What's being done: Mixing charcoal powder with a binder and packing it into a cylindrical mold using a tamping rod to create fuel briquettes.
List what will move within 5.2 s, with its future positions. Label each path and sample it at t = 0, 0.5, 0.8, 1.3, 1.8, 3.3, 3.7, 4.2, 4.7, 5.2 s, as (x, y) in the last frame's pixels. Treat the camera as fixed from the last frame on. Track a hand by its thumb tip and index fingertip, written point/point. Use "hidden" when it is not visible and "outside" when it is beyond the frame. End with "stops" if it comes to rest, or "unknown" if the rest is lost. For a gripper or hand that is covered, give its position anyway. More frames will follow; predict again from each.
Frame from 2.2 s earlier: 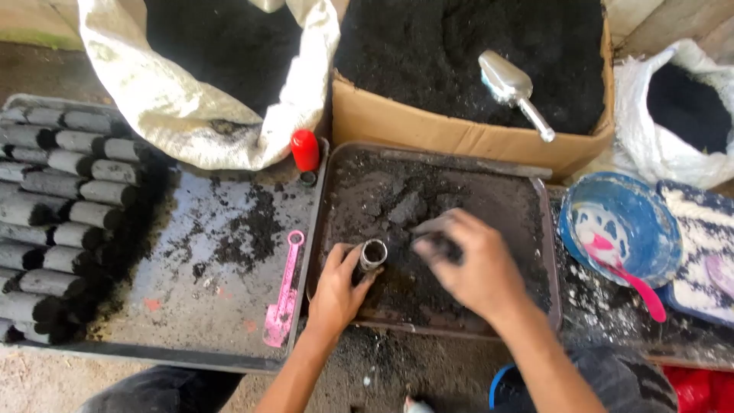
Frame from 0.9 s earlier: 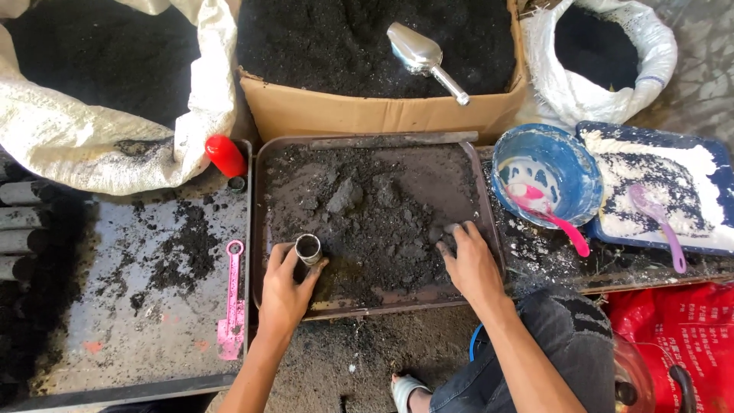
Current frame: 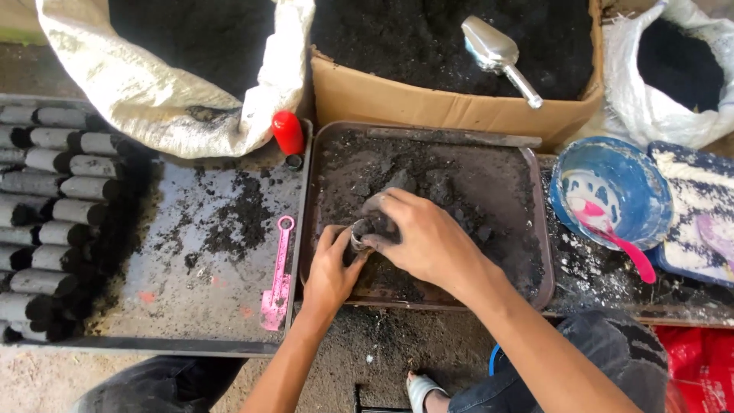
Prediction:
right hand: (371, 243)/(368, 210) (375, 248)/(370, 234) (386, 264)/(380, 245) (384, 256)/(392, 260) (386, 256)/(388, 257) (471, 263)/(471, 252) (471, 252)/(472, 243) (374, 236)/(375, 219) (449, 270)/(447, 258) (470, 256)/(505, 220)

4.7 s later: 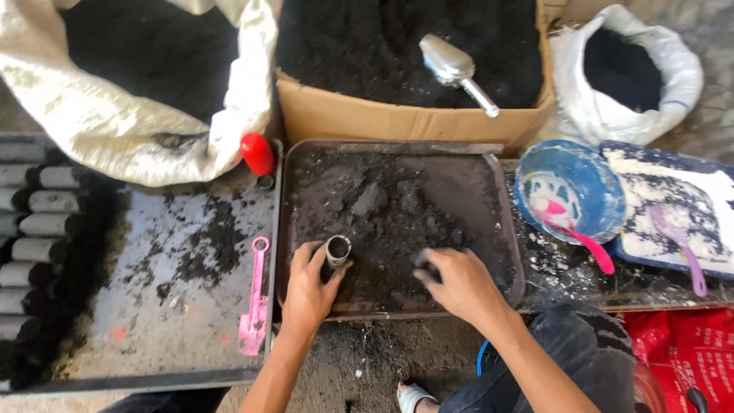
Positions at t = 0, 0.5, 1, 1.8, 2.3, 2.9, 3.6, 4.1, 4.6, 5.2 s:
metal tube mold: (337, 250) (335, 251) (336, 253) (337, 252) (337, 247) (339, 232) (337, 223) hidden hidden (334, 231)
dark tamping rod: (419, 148) (419, 148) (422, 148) (419, 152) (462, 132) (422, 179) (373, 171) (338, 155) (377, 168) (339, 151)
left hand: (350, 266)/(333, 248) (351, 265)/(338, 247) (351, 264)/(336, 247) (349, 262)/(332, 244) (342, 263)/(332, 240) (354, 246)/(337, 227) (362, 251)/(333, 171) (362, 170)/(351, 124) (360, 158)/(362, 125) (365, 233)/(331, 205)
right hand: (420, 277)/(418, 265) (440, 261)/(470, 224) (461, 174)/(454, 141) (404, 162)/(413, 156) (508, 52)/(496, 116) (432, 133)/(423, 174) (346, 135)/(355, 164) (289, 142)/(295, 175) (320, 138)/(335, 167) (290, 113)/(319, 153)

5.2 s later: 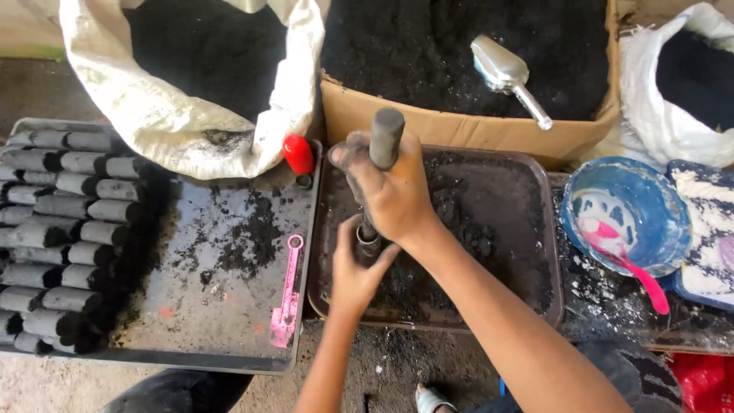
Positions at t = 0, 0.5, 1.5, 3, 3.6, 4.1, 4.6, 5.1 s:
dark tamping rod: (378, 172) (362, 173) (343, 205) (364, 200) (384, 201) (367, 170) (378, 197) (354, 208)
left hand: (397, 249)/(366, 216) (392, 233)/(375, 249) (293, 188)/(341, 217) (384, 255)/(374, 238) (384, 258)/(371, 244) (384, 258)/(372, 243) (382, 260)/(370, 240) (373, 259)/(367, 237)
right hand: (334, 139)/(359, 180) (306, 183)/(358, 203) (308, 187)/(347, 217) (300, 190)/(340, 204) (329, 168)/(368, 217) (307, 142)/(328, 163) (334, 166)/(367, 196) (305, 211)/(332, 222)

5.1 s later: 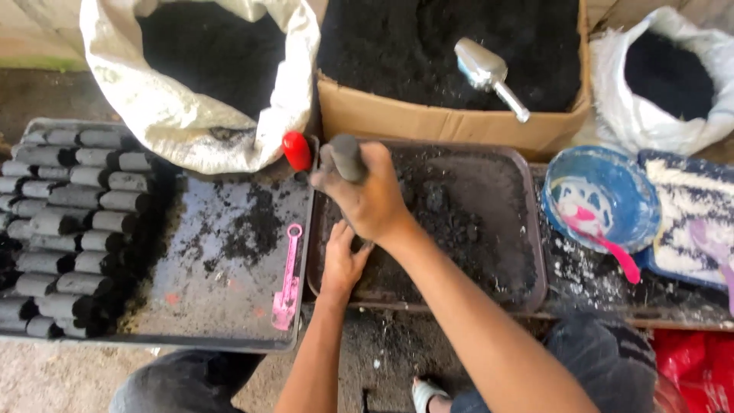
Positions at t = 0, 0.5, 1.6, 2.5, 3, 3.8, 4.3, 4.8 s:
metal tube mold: hidden hidden (375, 215) (371, 241) (350, 245) (355, 248) (351, 252) (332, 225)
dark tamping rod: (352, 172) (378, 189) (434, 153) (497, 300) (464, 306) (497, 291) (445, 301) (408, 309)
left hand: (370, 243)/(364, 222) (374, 244)/(367, 227) (383, 233)/(370, 213) (357, 233)/(362, 232) (333, 230)/(347, 226) (337, 226)/(352, 228) (332, 221)/(351, 222) (309, 201)/(332, 200)
right hand: (310, 173)/(333, 185) (337, 184)/(371, 213) (412, 162)/(435, 161) (494, 331)/(521, 329) (662, 381)/(616, 394) (514, 314)/(494, 289) (463, 344)/(450, 345) (449, 371)/(444, 353)

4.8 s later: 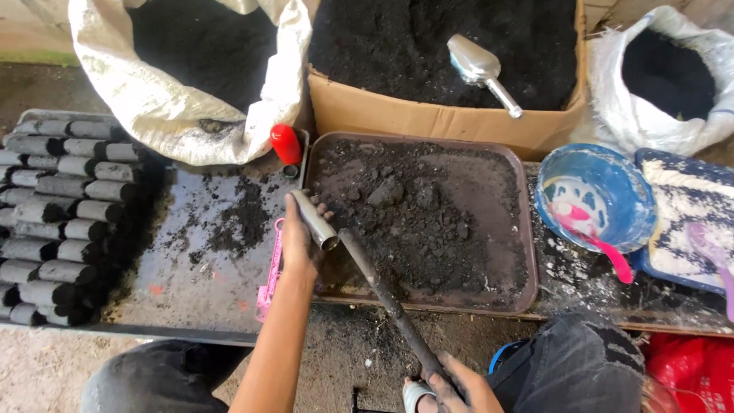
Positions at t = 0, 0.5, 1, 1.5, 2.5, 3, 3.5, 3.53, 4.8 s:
metal tube mold: (314, 220) (328, 222) (332, 230) (344, 234) (342, 234) (351, 243) (367, 257) (370, 254) (466, 221)
dark tamping rod: (392, 307) (382, 316) (361, 313) (365, 315) (362, 308) (362, 294) (381, 307) (383, 304) (464, 268)
short charcoal briquette: hidden hidden hidden hidden (330, 200) (332, 193) (332, 193) (332, 193) (357, 209)
left hand: (290, 195)/(315, 195) (310, 194)/(331, 201) (324, 204)/(341, 217) (338, 209)/(349, 225) (336, 210)/(349, 224) (348, 221)/(362, 235) (359, 235)/(374, 242) (361, 234)/(375, 244) (364, 225)/(349, 195)
right hand: (432, 372)/(428, 354) (411, 365)/(407, 359) (378, 351)/(382, 340) (377, 348)/(387, 340) (372, 341)/(384, 330) (369, 326)/(379, 313) (394, 346)/(398, 334) (397, 344)/(400, 331) (464, 289)/(454, 293)

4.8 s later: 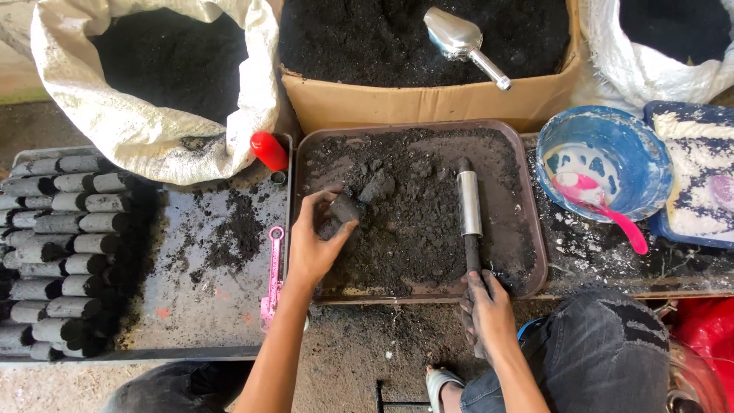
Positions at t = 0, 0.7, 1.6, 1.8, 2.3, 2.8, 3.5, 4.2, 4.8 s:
metal tube mold: (469, 203) (470, 203) (468, 202) (475, 194) (479, 189) stops
dark tamping rod: (473, 252) (473, 253) (474, 246) (491, 239) (500, 226) stops
left hand: (355, 225)/(336, 195) (369, 218)/(360, 203) (392, 209)/(378, 218) (390, 227)/(373, 196) (398, 191)/(386, 164) (384, 181)/(380, 180) (415, 249)/(389, 198) (389, 186)/(377, 191) (380, 201)/(377, 165)
right hand: (471, 276)/(462, 281) (470, 275)/(462, 277) (471, 277)/(474, 270) (493, 268)/(507, 253) (407, 210)/(394, 165) (395, 181)/(395, 175) (399, 270)/(406, 205) (401, 220)/(403, 191) (392, 191)/(396, 179)

